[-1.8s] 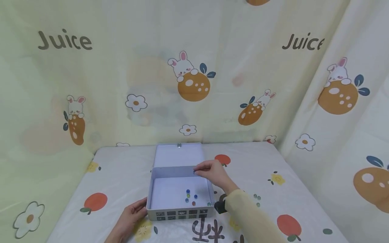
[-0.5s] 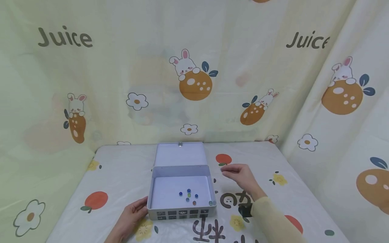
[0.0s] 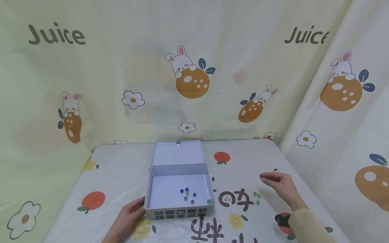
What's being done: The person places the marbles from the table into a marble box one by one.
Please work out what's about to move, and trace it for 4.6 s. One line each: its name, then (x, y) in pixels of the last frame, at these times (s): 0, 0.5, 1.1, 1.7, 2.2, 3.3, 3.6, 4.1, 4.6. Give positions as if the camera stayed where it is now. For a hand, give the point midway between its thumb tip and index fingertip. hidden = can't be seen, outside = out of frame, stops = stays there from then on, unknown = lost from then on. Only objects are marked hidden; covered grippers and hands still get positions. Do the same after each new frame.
pale green glass marble: (259, 196) (259, 196) (259, 195) (262, 190) (221, 170) (181, 190) stops
right hand: (264, 175) (263, 190) (262, 192) (264, 187) (226, 170) (189, 166) (195, 165) (247, 168) (260, 180)

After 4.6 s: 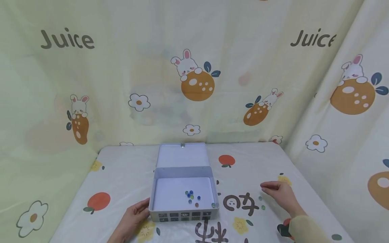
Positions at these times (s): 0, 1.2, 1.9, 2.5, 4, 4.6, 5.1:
pale green glass marble: (260, 198) (256, 189) (210, 170) (179, 179) (191, 207) stops
right hand: (265, 184) (260, 187) (217, 168) (188, 172) (254, 179) (267, 200) (267, 203)

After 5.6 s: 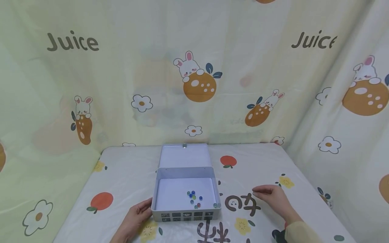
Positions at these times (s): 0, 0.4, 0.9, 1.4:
pale green glass marble: (254, 192) (223, 172) (202, 167) (200, 168)
right hand: (257, 189) (228, 171) (208, 166) (206, 166)

